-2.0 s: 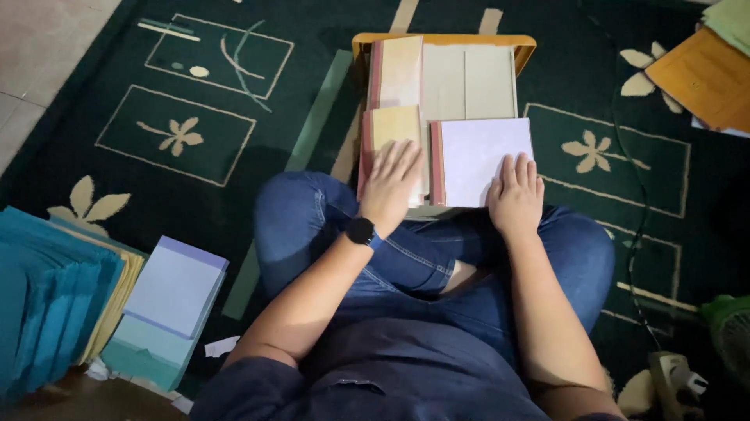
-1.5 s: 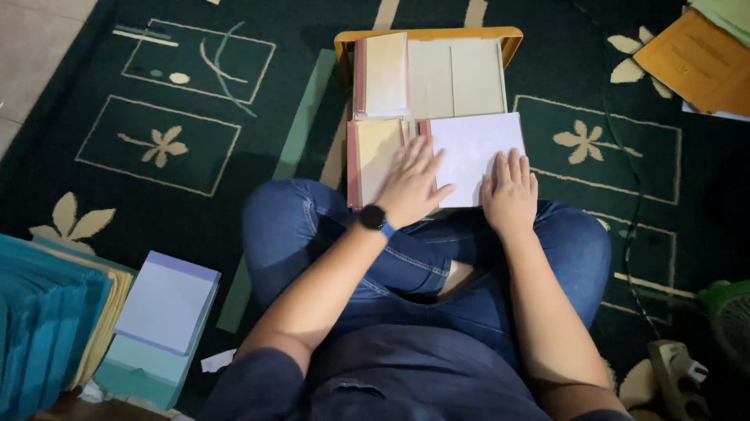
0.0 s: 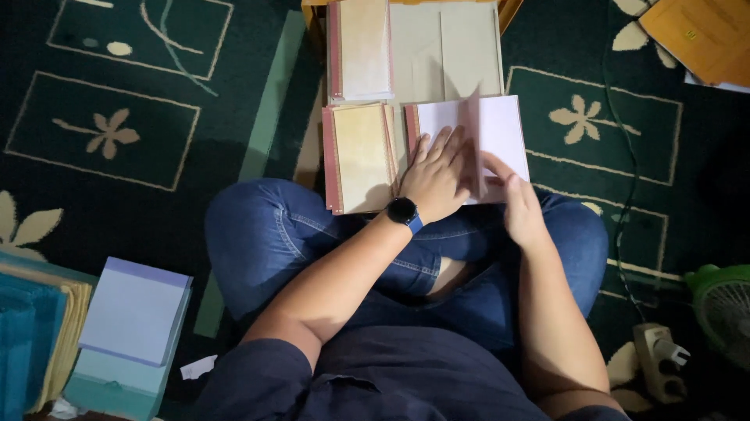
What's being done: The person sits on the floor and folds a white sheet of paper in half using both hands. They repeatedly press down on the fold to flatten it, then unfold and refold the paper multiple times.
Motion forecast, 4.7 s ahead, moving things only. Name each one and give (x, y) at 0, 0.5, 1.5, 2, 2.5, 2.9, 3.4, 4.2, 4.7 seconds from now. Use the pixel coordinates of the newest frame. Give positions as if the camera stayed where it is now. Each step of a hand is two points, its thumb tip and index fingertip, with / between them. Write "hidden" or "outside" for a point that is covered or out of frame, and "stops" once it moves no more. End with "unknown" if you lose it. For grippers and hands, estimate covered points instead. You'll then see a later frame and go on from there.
white and cream paper sheet with pink edge: (459, 147) (437, 148) (437, 152) (440, 152) (438, 165) (424, 152) (363, 158) stops
left hand: (468, 187)/(469, 147) (456, 159)/(450, 127) (454, 165)/(448, 127) (483, 149)/(465, 116) (481, 198)/(471, 163) (433, 194)/(451, 165) (381, 208)/(388, 171) (481, 169)/(476, 132) (473, 169)/(473, 145)
right hand: (510, 174)/(477, 155) (473, 190)/(460, 163) (461, 139)/(452, 104) (485, 187)/(486, 150) (486, 182)/(492, 146) (490, 179)/(492, 147) (490, 179)/(492, 147) (508, 178)/(540, 154) (487, 193)/(499, 157)

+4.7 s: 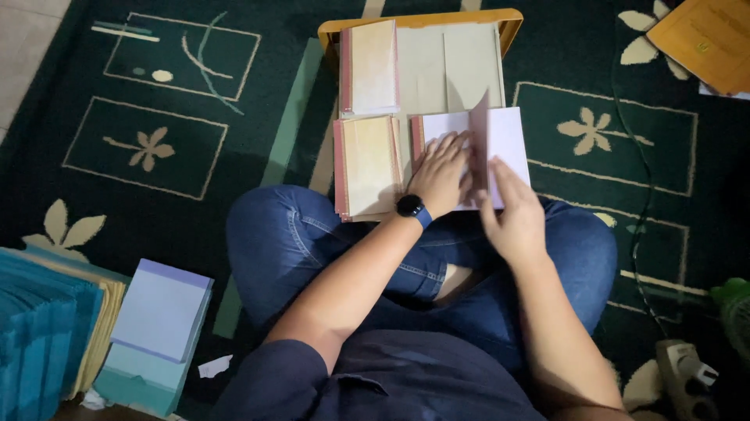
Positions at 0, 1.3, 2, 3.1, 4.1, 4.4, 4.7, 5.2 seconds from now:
white and cream paper sheet with pink edge: (465, 156) (441, 161) (439, 161) (439, 159) (442, 159) (441, 160) (444, 161) (369, 159)
left hand: (472, 174)/(472, 152) (456, 158)/(464, 117) (454, 158)/(446, 127) (452, 160)/(444, 126) (472, 146)/(473, 113) (472, 167)/(473, 136) (462, 219)/(481, 180) (382, 192)/(406, 162)
right hand: (482, 195)/(491, 160) (473, 191)/(471, 167) (465, 156)/(458, 123) (465, 158)/(457, 121) (472, 188)/(486, 157) (480, 185)/(486, 154) (507, 179)/(495, 168) (503, 183)/(497, 169)

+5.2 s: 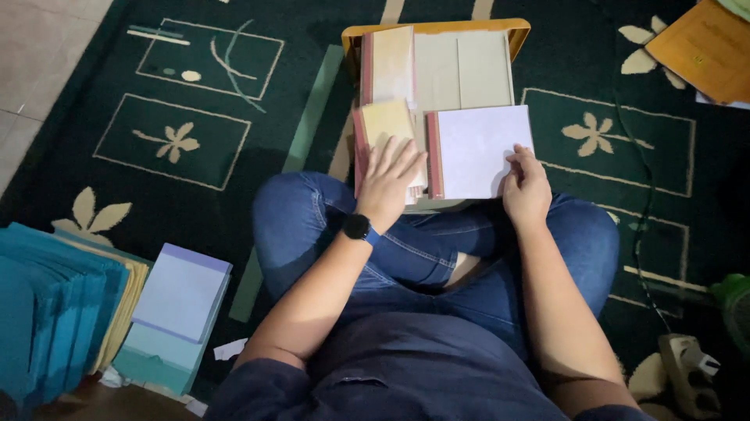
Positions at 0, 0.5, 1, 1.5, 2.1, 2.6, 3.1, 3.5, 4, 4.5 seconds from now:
white and cream paper sheet with pink edge: (480, 153) (480, 153) (488, 136) (499, 137) (504, 124) (464, 142) (447, 146) (448, 149) (452, 153) (460, 160)
left hand: (401, 179)/(425, 150) (462, 177)/(462, 145) (494, 168)/(488, 134) (491, 170)/(488, 141) (481, 156)/(483, 144) (457, 134)/(440, 108) (466, 156)/(465, 126) (464, 155)/(463, 127) (466, 159)/(463, 126) (477, 205)/(481, 168)
right hand: (514, 174)/(508, 161) (512, 173)/(509, 160) (510, 171)/(510, 157) (514, 170)/(537, 146) (483, 172)/(491, 144) (485, 178)/(479, 164) (478, 150)/(471, 123) (483, 165)/(473, 135) (474, 152)/(470, 119) (517, 165)/(530, 143)

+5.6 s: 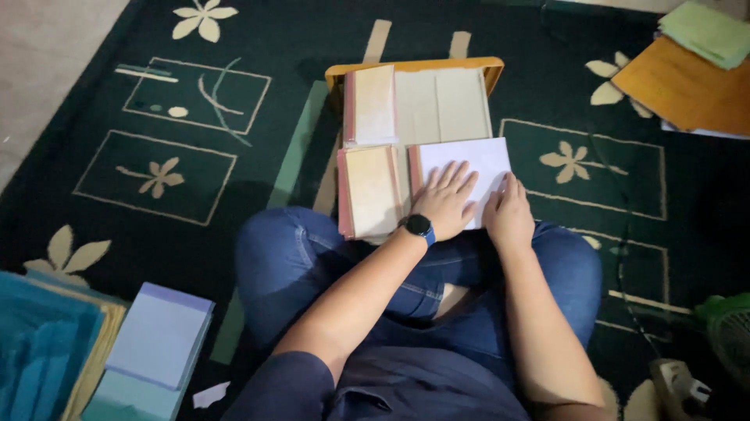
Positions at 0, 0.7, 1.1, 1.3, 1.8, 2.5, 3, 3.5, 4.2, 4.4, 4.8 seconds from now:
white and cream paper sheet with pink edge: (462, 184) (459, 182) (451, 182) (455, 182) (434, 185) (439, 185) (439, 186) (437, 187) (388, 188) (369, 191) hidden
left hand: (475, 205)/(477, 174) (467, 197)/(465, 171) (469, 179)/(472, 174) (469, 186)/(471, 176) (442, 173)/(422, 130) (444, 185)/(445, 157) (443, 185)/(439, 156) (452, 190)/(453, 161) (403, 219)/(412, 189) (407, 242)/(392, 194) (355, 184)/(326, 170)
right hand: (495, 194)/(510, 173) (495, 192)/(506, 164) (500, 195)/(472, 178) (500, 198)/(495, 176) (465, 208)/(462, 200) (453, 177)/(446, 149) (457, 175)/(446, 146) (477, 213)/(478, 179) (486, 203)/(491, 179) (450, 204)/(443, 180) (370, 209)/(384, 176)

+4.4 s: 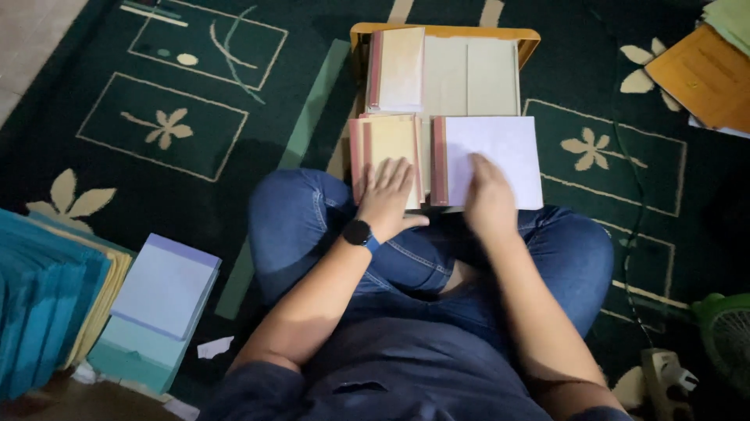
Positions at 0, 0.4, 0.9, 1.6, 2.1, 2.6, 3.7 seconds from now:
stack of folded cream papers: (387, 163) (387, 161) (387, 156) (485, 146) (472, 122) (491, 146) (487, 145)
left hand: (427, 217)/(416, 167) (378, 153)/(348, 135) (373, 156)/(365, 142) (471, 143)/(466, 113) (439, 121)/(425, 101) (446, 144)/(469, 123) (459, 138)/(461, 136)
right hand: (475, 182)/(471, 157) (391, 180)/(408, 147) (396, 174)/(412, 141) (496, 157)/(501, 137) (499, 141)/(506, 136) (519, 144)/(549, 108) (483, 142)/(483, 126)

